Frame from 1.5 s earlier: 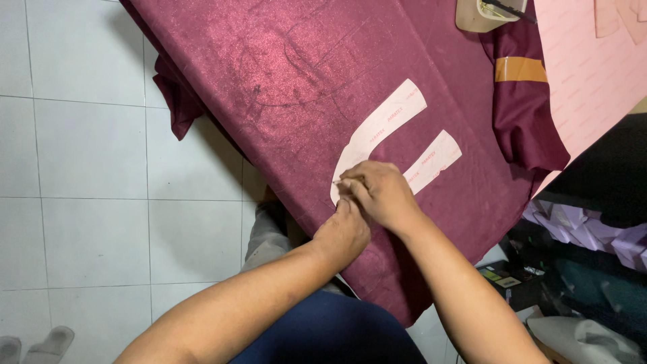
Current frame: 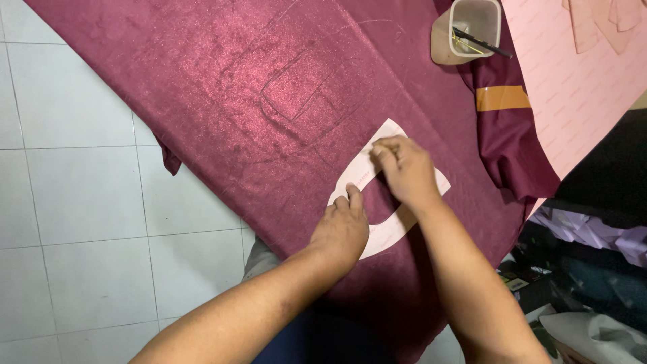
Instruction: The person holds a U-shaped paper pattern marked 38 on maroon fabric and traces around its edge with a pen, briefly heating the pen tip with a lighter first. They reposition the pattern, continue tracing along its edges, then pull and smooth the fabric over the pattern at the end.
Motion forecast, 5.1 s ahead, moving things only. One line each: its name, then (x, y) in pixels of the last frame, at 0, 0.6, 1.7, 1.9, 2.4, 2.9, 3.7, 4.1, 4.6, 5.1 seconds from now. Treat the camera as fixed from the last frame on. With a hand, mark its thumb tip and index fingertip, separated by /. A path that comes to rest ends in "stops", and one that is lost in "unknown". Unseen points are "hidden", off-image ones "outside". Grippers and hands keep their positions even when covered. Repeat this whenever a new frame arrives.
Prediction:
U-shaped paper pattern marked 38: (376, 239) (376, 239) (357, 227) (349, 238) (387, 206) (398, 186) (398, 186) (401, 191) (459, 151) (452, 154)
thin gold pen: (373, 151) (390, 127) (413, 228) (403, 237) (429, 268) (446, 202) (422, 236) (410, 253) (460, 211) (455, 211)
left hand: (350, 223)/(348, 203) (341, 218)/(359, 180) (340, 204)/(326, 172) (333, 217)/(341, 201) (328, 206)/(348, 195) (335, 193)/(335, 157) (326, 197)/(329, 161) (328, 193)/(331, 159) (337, 194)/(340, 162) (348, 201)/(355, 184)
right hand: (380, 148)/(379, 147) (401, 125)/(400, 124) (403, 226)/(405, 218) (395, 238)/(390, 229) (417, 264)/(408, 265) (432, 200)/(447, 184) (475, 185)/(473, 184) (393, 250)/(389, 247) (441, 207)/(449, 200) (436, 210)/(451, 197)

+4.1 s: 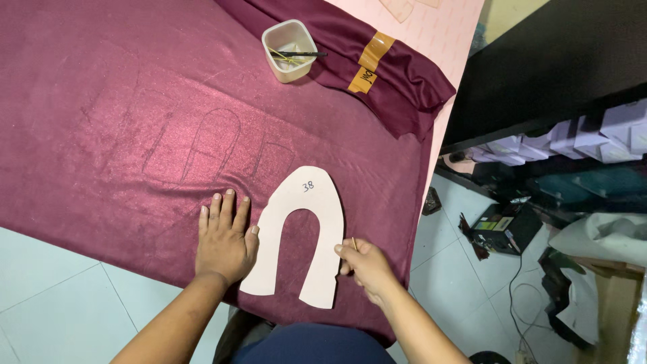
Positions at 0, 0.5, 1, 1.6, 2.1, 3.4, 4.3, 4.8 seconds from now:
U-shaped paper pattern marked 38: (304, 197) (342, 141) (339, 145) (338, 148) stops
thin gold pen: (355, 245) (385, 187) (381, 189) (383, 192) (383, 193) (375, 196) stops
left hand: (254, 228)/(244, 197) (262, 225)/(252, 196) (274, 226)/(274, 208) (265, 224)/(263, 204) (275, 227)/(272, 214) stops
right hand: (337, 249)/(336, 248) (367, 192)/(372, 182) (364, 196)/(373, 179) (364, 199)/(374, 181) stops

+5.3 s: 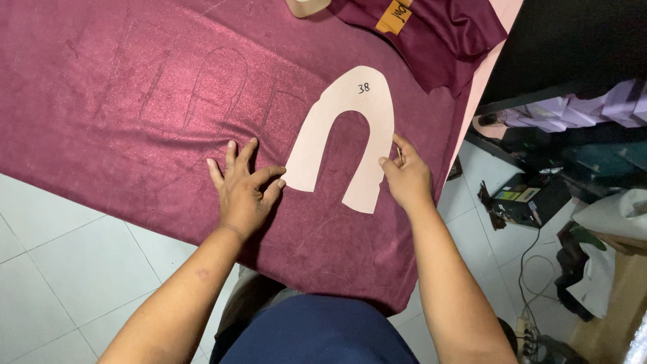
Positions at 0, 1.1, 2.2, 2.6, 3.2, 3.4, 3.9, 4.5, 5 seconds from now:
U-shaped paper pattern marked 38: (357, 99) (357, 100) (355, 99) (359, 97) (335, 89) stops
thin gold pen: (399, 154) (402, 154) (400, 156) (398, 153) (403, 148) (360, 125) (294, 171) (301, 161) (320, 112)
left hand: (284, 184)/(284, 174) (282, 183)/(273, 163) (290, 188)/(280, 158) (351, 185)/(330, 139) (357, 185)/(332, 138) (359, 183)/(334, 139) (354, 176)/(344, 138) (355, 189)/(351, 158) (363, 184)/(344, 149)
right hand: (383, 162)/(396, 136) (383, 162)/(397, 136) (382, 163)/(398, 136) (381, 162)/(397, 136) (385, 149)/(394, 138) (362, 126)/(356, 126) (296, 164)/(296, 164) (304, 155)/(303, 157) (321, 117)/(320, 119)

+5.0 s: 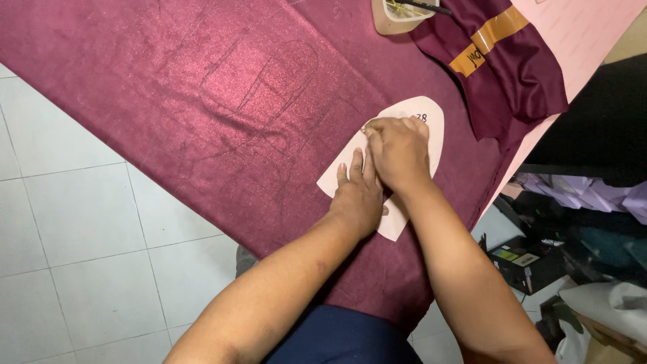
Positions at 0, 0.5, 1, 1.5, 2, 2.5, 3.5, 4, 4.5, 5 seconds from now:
thin gold pen: (366, 129) (362, 139) (342, 172) (379, 121) (388, 115) (393, 113) (336, 172) (400, 108) (427, 100) (429, 100)
left hand: (383, 209)/(373, 169) (383, 211)/(371, 170) (379, 207)/(381, 167) (386, 211)/(378, 160) (386, 211)/(378, 160) (386, 210)/(378, 160) (371, 215)/(375, 185) (371, 204)/(392, 152) (387, 192)/(412, 139) (386, 196)/(410, 141)
right hand: (366, 135)/(364, 136) (367, 141)/(365, 141) (352, 166)/(350, 166) (391, 117)/(390, 117) (401, 110)/(401, 111) (398, 114)/(398, 115) (350, 167)/(350, 169) (416, 104)/(416, 107) (432, 97)/(431, 99) (438, 98)/(437, 102)

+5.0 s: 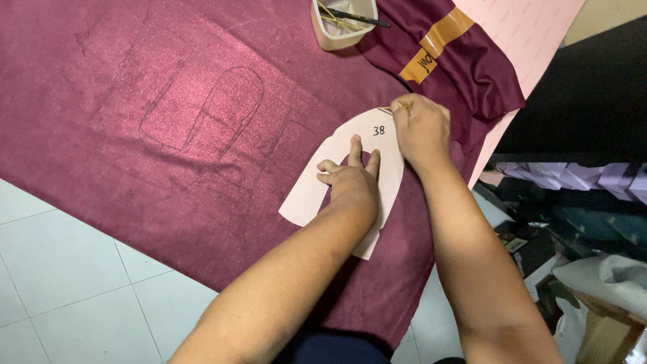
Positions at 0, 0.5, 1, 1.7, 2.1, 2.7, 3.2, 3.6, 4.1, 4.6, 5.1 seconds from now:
thin gold pen: (386, 108) (393, 110) (409, 136) (409, 136) (390, 213) (385, 229) (393, 208) (379, 246) (382, 238) (376, 253) (377, 257)
left hand: (354, 212)/(373, 150) (361, 215)/(373, 150) (357, 213)/(372, 152) (349, 203)/(378, 156) (345, 207)/(378, 160) (344, 199)/(377, 162) (339, 196)/(376, 163) (342, 227)/(353, 158) (347, 229)/(339, 164) stops
right hand: (395, 106)/(395, 109) (403, 109)/(402, 110) (414, 124)/(413, 125) (417, 133)/(414, 134) (399, 203)/(397, 203) (390, 229)/(388, 227) (397, 207)/(396, 207) (378, 248)/(378, 243) (383, 245)/(379, 240) (379, 254)/(375, 248) (376, 260)/(372, 253)

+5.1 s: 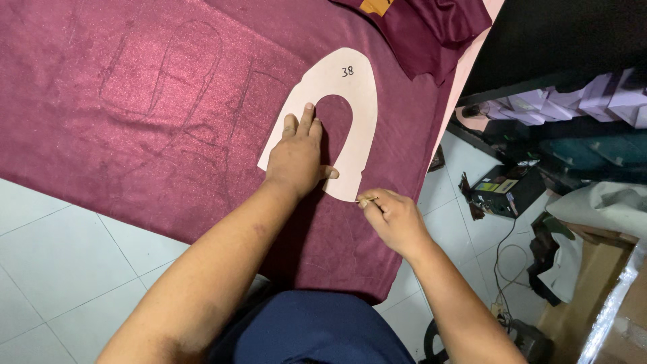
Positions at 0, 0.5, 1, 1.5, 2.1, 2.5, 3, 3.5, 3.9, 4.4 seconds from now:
thin gold pen: (365, 200) (362, 202) (345, 198) (336, 194) (334, 193) (349, 199) (350, 174) (335, 178) (335, 185) (346, 163)
left hand: (333, 179)/(314, 119) (334, 180)/(315, 119) (333, 180)/(315, 120) (333, 179)/(315, 121) (333, 179)/(315, 122) (334, 180)/(315, 123) (303, 154)/(316, 121) (301, 145)/(308, 123) (307, 136)/(312, 122) (289, 161)/(311, 122)
right hand: (365, 202)/(360, 198) (359, 204)/(355, 198) (347, 200)/(342, 195) (344, 197)/(339, 192) (341, 197)/(336, 193) (352, 202)/(347, 197) (360, 175)/(356, 171) (343, 173)/(339, 172) (341, 184)/(339, 183) (351, 169)/(347, 165)

